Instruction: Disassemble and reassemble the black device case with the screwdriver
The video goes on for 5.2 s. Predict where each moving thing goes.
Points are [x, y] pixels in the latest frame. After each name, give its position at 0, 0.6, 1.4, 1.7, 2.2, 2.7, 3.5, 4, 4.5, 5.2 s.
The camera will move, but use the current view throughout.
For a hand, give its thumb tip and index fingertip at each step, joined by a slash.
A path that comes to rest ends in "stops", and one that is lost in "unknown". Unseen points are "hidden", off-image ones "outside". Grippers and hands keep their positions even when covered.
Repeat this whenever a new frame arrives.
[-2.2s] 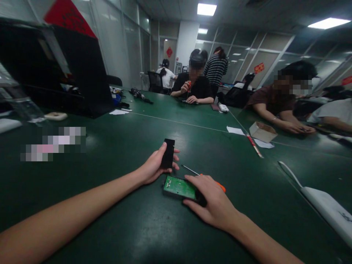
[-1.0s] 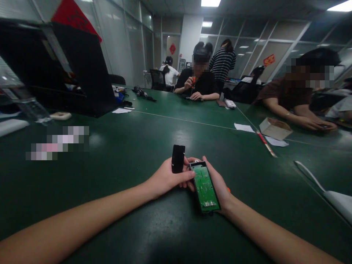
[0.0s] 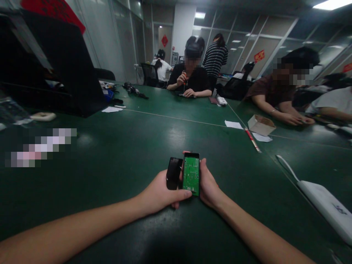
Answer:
black device case with green circuit board: [191, 174] [192, 174] [189, 166] [189, 167] [188, 167] [190, 166] [191, 166] [189, 167] stops
black cover plate: [174, 173] [174, 178] [170, 177] [167, 176] [167, 178] [168, 178] [169, 181] [163, 156] [171, 162] [178, 162]
left hand: [193, 193]/[186, 184] [187, 191]/[184, 182] [170, 176]/[178, 175] [169, 174]/[178, 173] [169, 175]/[178, 174] [169, 175]/[180, 171] [172, 178]/[183, 173] [160, 145]/[175, 150] [172, 159]/[181, 155] [180, 168]/[181, 155]
right hand: [203, 155]/[184, 154] [204, 156]/[188, 153] [190, 166]/[190, 155] [189, 165]/[189, 155] [189, 166]/[189, 156] [190, 164]/[189, 154] [188, 168]/[184, 164] [185, 171]/[183, 163] [183, 173]/[182, 161] [179, 175]/[181, 163]

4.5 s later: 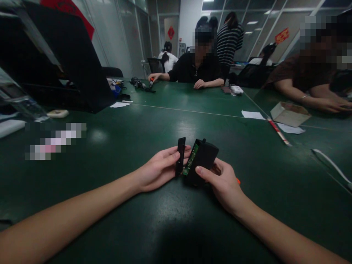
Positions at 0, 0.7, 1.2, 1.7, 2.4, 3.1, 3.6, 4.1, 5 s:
black device case with green circuit board: [200, 163] [200, 161] [198, 163] [195, 170] [187, 183] [186, 171] [196, 159] [194, 159] [202, 160]
black cover plate: [180, 156] [189, 156] [188, 157] [184, 166] [182, 184] [185, 169] [197, 157] [193, 156] [199, 155]
left hand: [183, 153]/[193, 148] [191, 163]/[192, 149] [194, 165]/[194, 149] [193, 169]/[199, 150] [185, 152]/[192, 156] [189, 154]/[192, 152] [198, 183]/[200, 159] [197, 185]/[199, 153] [195, 172]/[194, 152]
right hand: [196, 168]/[194, 155] [191, 171]/[192, 157] [191, 172]/[190, 157] [191, 176]/[185, 162] [192, 185]/[180, 178] [190, 178]/[180, 161] [198, 164]/[187, 156] [196, 167]/[188, 153] [197, 169]/[199, 154]

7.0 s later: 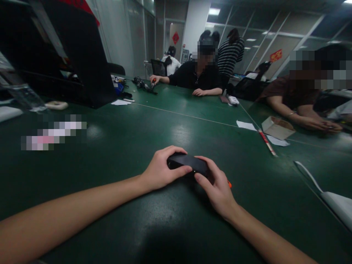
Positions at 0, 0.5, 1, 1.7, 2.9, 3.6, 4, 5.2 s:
black device case with green circuit board: [188, 164] [188, 159] [188, 155] [178, 145] stops
black cover plate: [187, 169] [189, 159] [188, 155] [178, 145] [177, 153] [181, 152] stops
orange and black screwdriver: [228, 184] [228, 184] [228, 184] [203, 177] [191, 194] [203, 190] [208, 189] [212, 180]
left hand: [191, 169]/[188, 155] [186, 154]/[183, 140] [189, 160]/[192, 156] [185, 161]/[181, 146] [183, 156]/[180, 144] [182, 155]/[180, 140] stops
right hand: [195, 173]/[194, 159] [197, 165]/[192, 159] [189, 170]/[180, 162] [200, 166]/[196, 171] [189, 182]/[188, 184] [196, 171]/[191, 170] [198, 168]/[191, 167] [198, 165]/[190, 167]

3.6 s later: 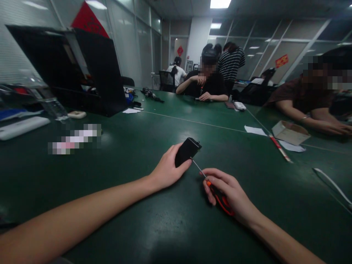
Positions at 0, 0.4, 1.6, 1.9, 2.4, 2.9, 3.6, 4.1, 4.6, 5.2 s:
black device case with green circuit board: [186, 153] [185, 151] [186, 152] [186, 152] [185, 151] [184, 150] [180, 148] [181, 148] [183, 149] [179, 145]
black cover plate: [189, 156] [187, 153] [188, 154] [188, 154] [187, 153] [186, 151] [181, 148] [182, 148] [184, 149] [181, 145]
orange and black screwdriver: [215, 191] [220, 190] [223, 182] [221, 179] [218, 180] [212, 180] [206, 177] [203, 178] [205, 178] [208, 168]
left hand: [191, 160]/[188, 145] [189, 158]/[187, 143] [190, 157]/[189, 144] [191, 158]/[190, 144] [190, 157]/[189, 144] [189, 156]/[188, 144] [183, 146]/[184, 147] [183, 147]/[184, 146] [185, 150]/[185, 144] [183, 146]/[182, 143]
right hand: [206, 175]/[200, 174] [208, 172]/[200, 172] [208, 169]/[199, 172] [208, 169]/[199, 173] [208, 168]/[199, 172] [205, 171]/[200, 168] [200, 175]/[196, 174] [198, 177]/[194, 175] [202, 172]/[194, 172] [203, 170]/[202, 168]

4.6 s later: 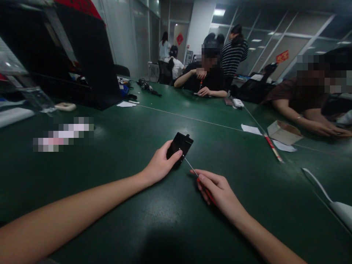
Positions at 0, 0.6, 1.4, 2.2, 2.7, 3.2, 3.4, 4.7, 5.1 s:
orange and black screwdriver: [201, 184] [205, 175] [203, 176] [204, 176] [204, 175] [204, 175] [204, 174] [203, 178] [204, 177]
right hand: [198, 173]/[190, 171] [199, 171]/[198, 168] [198, 174]/[197, 172] stops

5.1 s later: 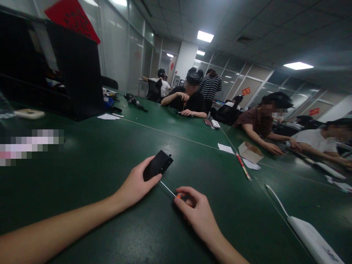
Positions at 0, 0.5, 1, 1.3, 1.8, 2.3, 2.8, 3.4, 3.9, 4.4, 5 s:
black device case with green circuit board: [157, 166] [158, 168] [158, 167] [158, 167] [159, 166] [154, 173] [153, 180] [151, 185] [154, 193] stops
black cover plate: [161, 168] [161, 171] [161, 170] [161, 170] [161, 169] [155, 172] [154, 179] [154, 186] hidden hidden hidden
orange and black screwdriver: [180, 198] [180, 199] [181, 200] [179, 204] [179, 201] [181, 197] [182, 192] [181, 190] [197, 202] [193, 201] [184, 205]
left hand: [162, 173]/[159, 157] [162, 175]/[161, 157] [162, 175]/[159, 156] [162, 175]/[159, 155] [162, 174]/[160, 155] [161, 171]/[154, 160] [158, 179]/[158, 162] [155, 172]/[154, 172] [159, 184]/[160, 185] stops
right hand: [174, 195]/[174, 193] [174, 198]/[174, 193] [174, 198]/[172, 194] [178, 192]/[173, 192] [176, 194]/[172, 193] [179, 193]/[175, 190] [179, 195]/[176, 184] [181, 192]/[181, 184] [200, 191]/[200, 189] [198, 192]/[198, 189] [186, 202]/[183, 200]

